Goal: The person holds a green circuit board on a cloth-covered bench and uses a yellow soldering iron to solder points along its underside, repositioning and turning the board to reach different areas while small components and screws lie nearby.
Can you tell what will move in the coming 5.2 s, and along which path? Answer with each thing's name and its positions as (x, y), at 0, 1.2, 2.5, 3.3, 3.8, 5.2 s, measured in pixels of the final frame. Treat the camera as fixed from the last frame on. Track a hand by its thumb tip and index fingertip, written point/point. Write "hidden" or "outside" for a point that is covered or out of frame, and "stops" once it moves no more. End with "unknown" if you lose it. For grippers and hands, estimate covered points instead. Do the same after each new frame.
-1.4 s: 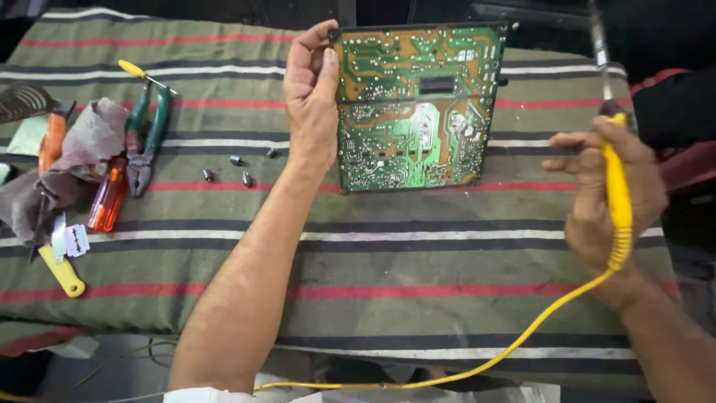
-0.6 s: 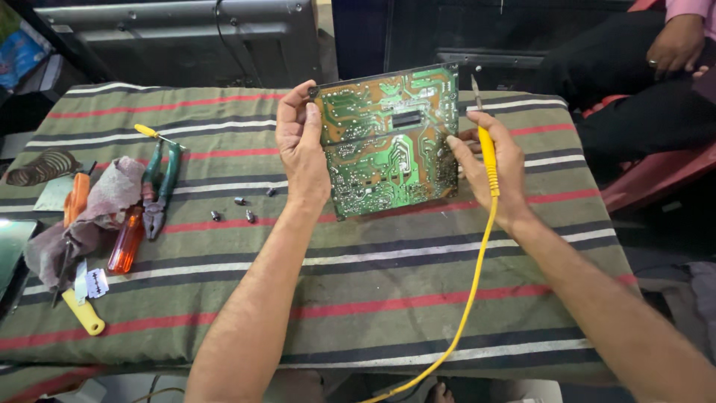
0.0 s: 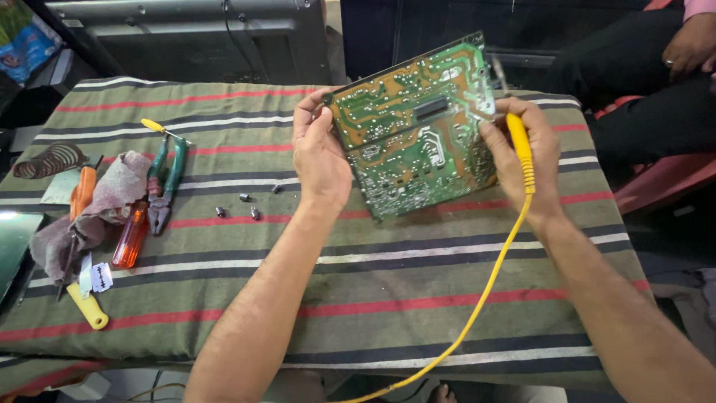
green circuit board: (416, 132) (430, 159) (418, 120) (407, 113) (487, 135) (525, 74)
yellow soldering iron: (516, 129) (518, 130) (523, 95) (527, 95) (566, 76) (668, 41)
left hand: (324, 110)/(324, 93) (364, 137)/(384, 131) (327, 76)/(347, 67) (309, 69)/(321, 68) (462, 210)/(492, 207) (430, 170)/(456, 143)
right hand: (481, 125)/(492, 108) (485, 126)/(499, 114) (485, 94)/(502, 84) (503, 90)/(508, 88) (600, 62)/(547, 72) (659, 48)/(663, 22)

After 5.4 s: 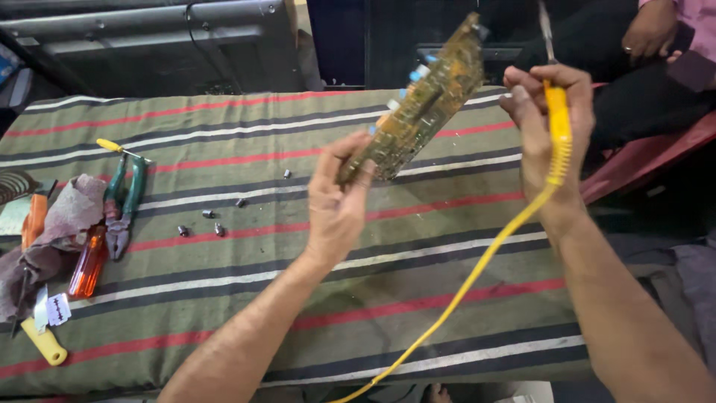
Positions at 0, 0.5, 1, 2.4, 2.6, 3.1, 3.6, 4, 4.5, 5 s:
green circuit board: (423, 106) (437, 109) (430, 147) (418, 151) (416, 133) (414, 135) (400, 111) (370, 118) (357, 133) (358, 136)
yellow soldering iron: (556, 103) (514, 113) (519, 116) (519, 135) (522, 137) (536, 131) (531, 143) (466, 176) (445, 185) (452, 180)
left hand: (370, 165)/(365, 144) (358, 150)/(359, 141) (366, 157)/(374, 156) (386, 160)/(406, 156) (384, 158)/(408, 148) (398, 160)/(409, 144) (375, 130)/(389, 117) (347, 138)/(371, 127) (333, 127)/(364, 125) (326, 127)/(359, 130)
right hand: (524, 94)/(540, 78) (493, 96)/(494, 91) (478, 113)/(498, 98) (485, 125)/(508, 110) (492, 125)/(517, 107) (502, 121)/(525, 105) (486, 136)/(510, 121) (422, 172)/(448, 155) (401, 197)/(425, 185) (408, 189)/(425, 184)

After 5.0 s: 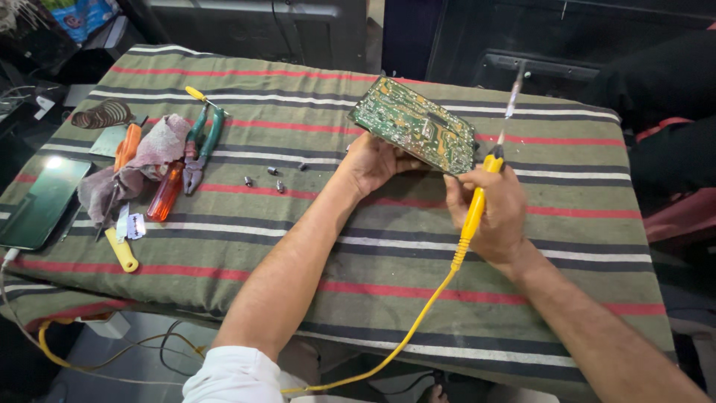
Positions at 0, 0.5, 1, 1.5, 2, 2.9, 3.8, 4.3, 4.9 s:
green circuit board: (416, 127) (413, 128) (408, 135) (406, 138) (403, 138) (399, 139) (398, 140) (396, 141) (393, 143)
yellow soldering iron: (488, 179) (483, 175) (523, 133) (505, 152) (492, 150) (485, 151) (479, 152) stops
left hand: (390, 114)/(416, 122) (398, 119)/(409, 117) (392, 124)/(404, 116) (392, 128)/(403, 119) (390, 125)/(400, 120) (387, 128)/(395, 124) (386, 131)/(393, 126) (387, 127)/(399, 129) (383, 124)/(397, 125)
right hand: (448, 179)/(464, 177) (459, 192)/(466, 157) (560, 133)/(515, 104) (538, 128)/(496, 144) (504, 134)/(484, 145) (496, 135)/(481, 145) (485, 136)/(474, 146) stops

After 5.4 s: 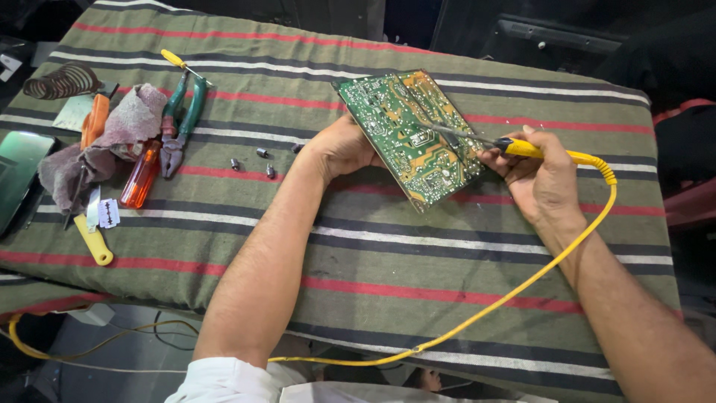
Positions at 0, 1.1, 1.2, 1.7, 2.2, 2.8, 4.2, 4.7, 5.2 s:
yellow soldering iron: (521, 148) (518, 145) (519, 145) (519, 146) (520, 145) (517, 146) (516, 149) (516, 146) (578, 126)
left hand: (398, 118)/(411, 110) (395, 117)/(407, 112) (395, 118)/(406, 111) (394, 119)/(405, 109) (393, 124)/(401, 110) (393, 123)/(402, 112) (391, 120)/(403, 122) (370, 141)/(370, 133) (292, 130)/(291, 125)
right hand: (532, 131)/(513, 141) (526, 127)/(513, 138) (525, 127)/(512, 137) (527, 128)/(514, 138) (529, 128)/(514, 137) (528, 128)/(509, 138) (525, 132)/(510, 140) (527, 130)/(510, 138) (587, 108)/(563, 115)

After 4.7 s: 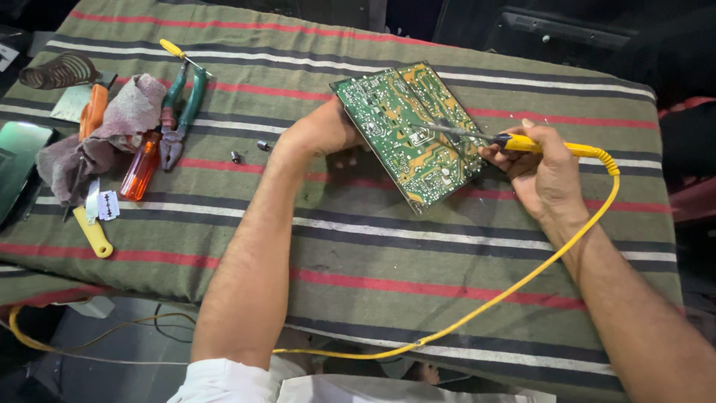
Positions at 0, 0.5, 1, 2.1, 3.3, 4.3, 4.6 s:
yellow soldering iron: (520, 142) (585, 123) (624, 149) (471, 183) (454, 195) (439, 217) (441, 216)
left hand: (372, 136)/(372, 127) (292, 123)/(292, 119) (313, 97)/(300, 100) (334, 92)/(329, 85) stops
right hand: (532, 126)/(514, 135) (595, 104)/(570, 111) (587, 138)/(594, 134) (453, 187)/(453, 166) (436, 199)/(435, 181) (436, 230)/(413, 194) (425, 218)/(415, 197)

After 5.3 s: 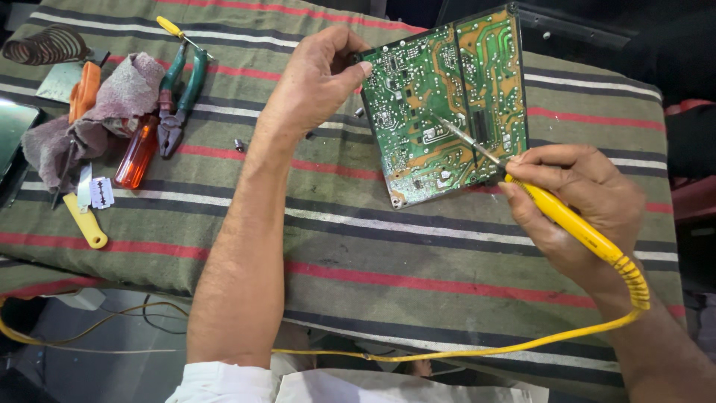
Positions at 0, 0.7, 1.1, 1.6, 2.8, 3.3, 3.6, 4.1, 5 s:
green circuit board: (445, 106) (440, 111) (441, 109) (444, 105) (444, 105) (432, 115) (437, 116) (432, 121) (436, 114)
yellow soldering iron: (530, 190) (537, 178) (540, 179) (549, 172) (558, 155) (669, 95) (630, 113) (645, 108) (592, 134)
left hand: (370, 68)/(367, 60) (367, 67)/(367, 59) (368, 68)/(369, 58) (371, 65)/(372, 55) (369, 65)/(370, 52) (358, 75)/(366, 64) (364, 75)/(373, 62) (358, 76)/(366, 66) (358, 71)/(375, 60)
right hand: (507, 186)/(512, 169) (513, 173)/(518, 157) (516, 175)/(519, 159) (522, 170)/(529, 155) (542, 151)/(540, 145) (661, 107)/(658, 102) (610, 107)/(625, 105) (638, 103)/(636, 99) (574, 150)/(599, 125)

